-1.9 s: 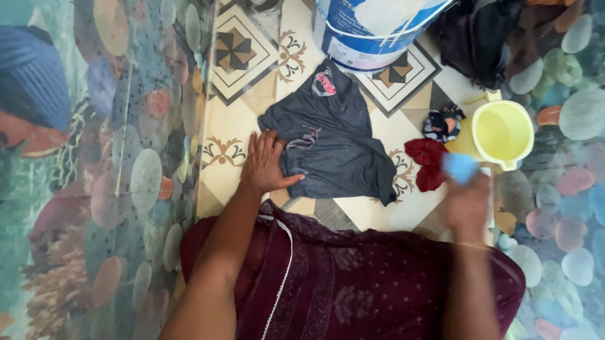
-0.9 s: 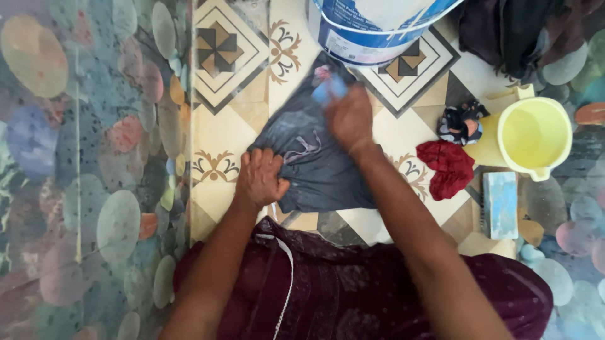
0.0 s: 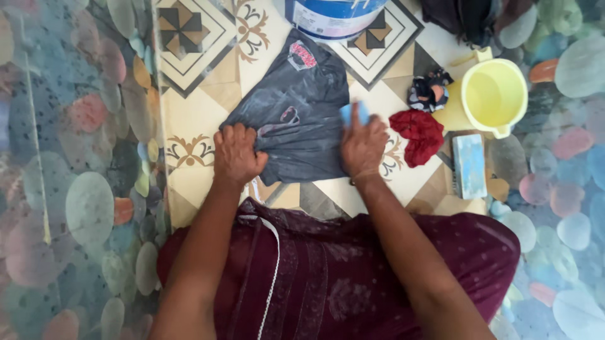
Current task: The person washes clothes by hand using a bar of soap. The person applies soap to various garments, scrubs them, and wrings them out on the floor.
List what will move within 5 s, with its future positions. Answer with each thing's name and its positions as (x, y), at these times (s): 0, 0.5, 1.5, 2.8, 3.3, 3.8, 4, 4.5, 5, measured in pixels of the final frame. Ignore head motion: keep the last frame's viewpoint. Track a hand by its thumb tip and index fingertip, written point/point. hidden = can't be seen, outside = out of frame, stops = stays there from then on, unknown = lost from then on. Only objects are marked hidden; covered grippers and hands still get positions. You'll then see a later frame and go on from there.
dark grey shorts: (298, 118) (299, 112) (296, 117) (341, 105) (407, 99) (337, 105) (332, 105) (326, 120) (320, 117)
blue soap bar: (354, 115) (360, 126) (372, 127) (451, 98) (517, 102) (346, 113) (308, 140) (368, 109) (360, 105)
left hand: (260, 153)/(250, 141) (258, 148)/(248, 137) (254, 146)/(239, 112) (333, 78)/(337, 40) (347, 121)/(367, 127) (328, 156)/(281, 116) (322, 183)/(268, 122) (310, 190)/(267, 122) (304, 181)/(259, 120)
right hand: (339, 128)/(346, 102) (350, 137)/(366, 114) (362, 135)/(382, 116) (472, 97)/(450, 88) (544, 103)/(518, 92) (347, 130)/(356, 95) (310, 162)/(303, 130) (358, 119)/(373, 96) (347, 119)/(360, 92)

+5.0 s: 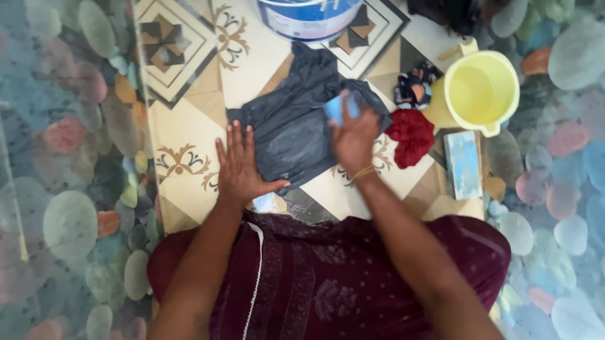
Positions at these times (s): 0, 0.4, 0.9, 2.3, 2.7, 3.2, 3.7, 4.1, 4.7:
blue soap bar: (341, 108) (270, 98) (288, 72) (260, 125) (283, 105) (346, 117) (466, 160) (474, 162) (474, 162)
left hand: (289, 185)/(244, 127) (283, 177)/(248, 142) (265, 164)/(254, 148) (264, 167)/(252, 161) (262, 168)/(250, 163) (259, 166)/(247, 160) (258, 165)/(244, 158) (270, 162)/(247, 137) (286, 174)/(249, 131)
right hand: (329, 122)/(340, 95) (276, 106)/(271, 91) (288, 89)/(282, 75) (270, 138)/(267, 129) (285, 120)/(282, 99) (351, 126)/(355, 104) (462, 170)/(482, 148) (355, 179)/(355, 159) (293, 139)/(333, 113)

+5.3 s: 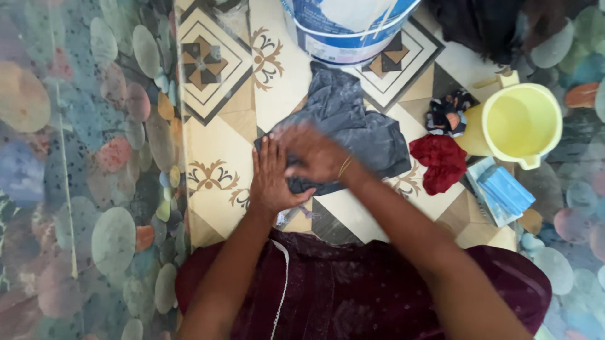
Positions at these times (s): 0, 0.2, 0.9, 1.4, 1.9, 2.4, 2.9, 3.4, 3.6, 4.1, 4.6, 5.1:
dark grey shorts: (336, 134) (331, 144) (318, 165) (336, 148) (327, 135) (328, 157) (327, 143) (330, 163) (328, 164) (319, 147) (329, 169) (324, 134)
left hand: (312, 193)/(281, 140) (316, 190)/(281, 139) (312, 192)/(280, 146) (326, 148)/(306, 131) (317, 138)/(315, 130) (303, 142)/(318, 151) (318, 130)/(314, 124) (314, 145)/(325, 146) (316, 157)/(322, 161) (309, 136)/(315, 128) (319, 157)/(325, 158) (319, 146)/(325, 143)
right hand: (285, 174)/(279, 133) (300, 115)/(321, 73) (316, 190)/(318, 147) (321, 156)/(351, 132) (320, 146)/(322, 144) (316, 150)/(323, 150) (312, 150)/(322, 146) (320, 145)/(324, 147) (322, 153)/(321, 160) (315, 155)/(316, 136) (326, 149)/(332, 156) (319, 145)/(324, 145)

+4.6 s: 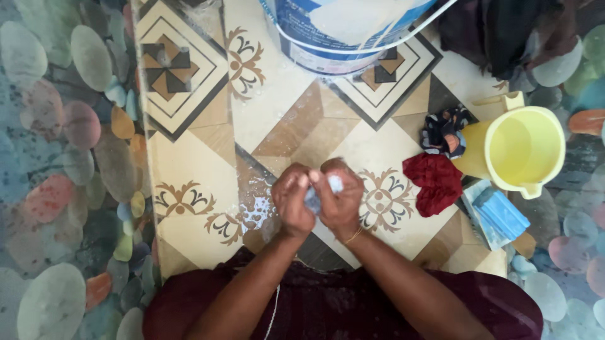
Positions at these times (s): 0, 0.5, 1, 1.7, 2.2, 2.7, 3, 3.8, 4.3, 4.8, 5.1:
dark grey shorts: (318, 191) (314, 154) (321, 173) (324, 190) hidden hidden hidden hidden hidden hidden hidden
small red garment: (434, 182) (434, 182) (434, 182) (434, 182) (434, 182) (417, 170) (364, 195) (333, 205) (330, 204) (314, 197) (319, 195)
left hand: (308, 175)/(314, 175) (308, 168)/(314, 165) (309, 159)/(310, 158) (296, 171)/(308, 168) (486, 114)/(493, 85) (350, 214)/(353, 210) (335, 224)/(310, 175) (278, 192)/(293, 185) (306, 205)/(298, 189) (296, 183)/(291, 179) (298, 182)/(295, 181)
right hand: (316, 171)/(321, 178) (308, 167)/(313, 166) (313, 167)/(321, 161) (336, 164)/(330, 167) outside (405, 167)/(404, 167) (396, 172)/(375, 174) (369, 194)/(376, 173) (363, 195)/(357, 174) (351, 177)/(344, 175) (346, 160)/(335, 164)

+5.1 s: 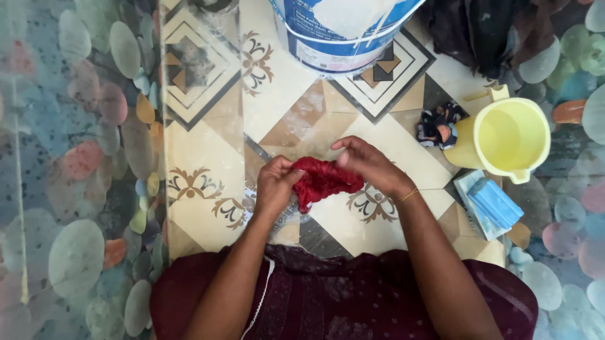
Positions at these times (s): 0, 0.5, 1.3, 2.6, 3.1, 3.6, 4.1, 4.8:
small red garment: (322, 180) (306, 191) (293, 167) (317, 167) (316, 177) (302, 167) (306, 182) (314, 172)
left hand: (304, 171)/(301, 170) (297, 164)/(310, 168) (274, 152)/(267, 146) (314, 190)/(302, 145) (306, 182)/(304, 165) (284, 174)/(288, 165) (309, 175)/(309, 167) (299, 176)/(298, 159)
right hand: (346, 148)/(336, 153) (316, 194)/(319, 169) (315, 210)/(326, 204) (337, 150)/(324, 146) (335, 171)/(326, 161) (353, 146)/(354, 133) (327, 181)/(325, 170) (338, 161)/(334, 159)

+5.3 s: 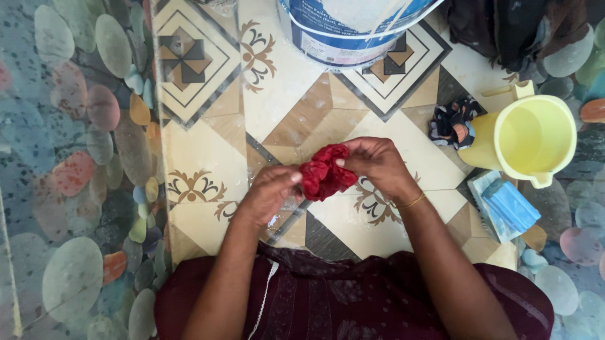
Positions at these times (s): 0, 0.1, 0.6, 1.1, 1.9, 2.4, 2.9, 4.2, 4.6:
small red garment: (327, 172) (329, 172) (316, 167) (329, 173) (308, 168) (303, 166) (299, 169) (306, 155) (326, 162)
left hand: (296, 175)/(302, 179) (311, 180)/(309, 180) (282, 171)/(279, 168) (305, 196)/(309, 180) (280, 168)/(277, 173) (266, 154)/(263, 153) (271, 154)/(293, 154) (274, 171)/(271, 161) (252, 163)/(256, 169)
right hand: (340, 162)/(337, 154) (339, 159)/(334, 150) (353, 160)/(349, 141) (345, 161)/(342, 158) (341, 156)/(346, 150) (335, 149)/(342, 144) (332, 158)/(320, 155) (349, 148)/(338, 134) (396, 145)/(404, 136)

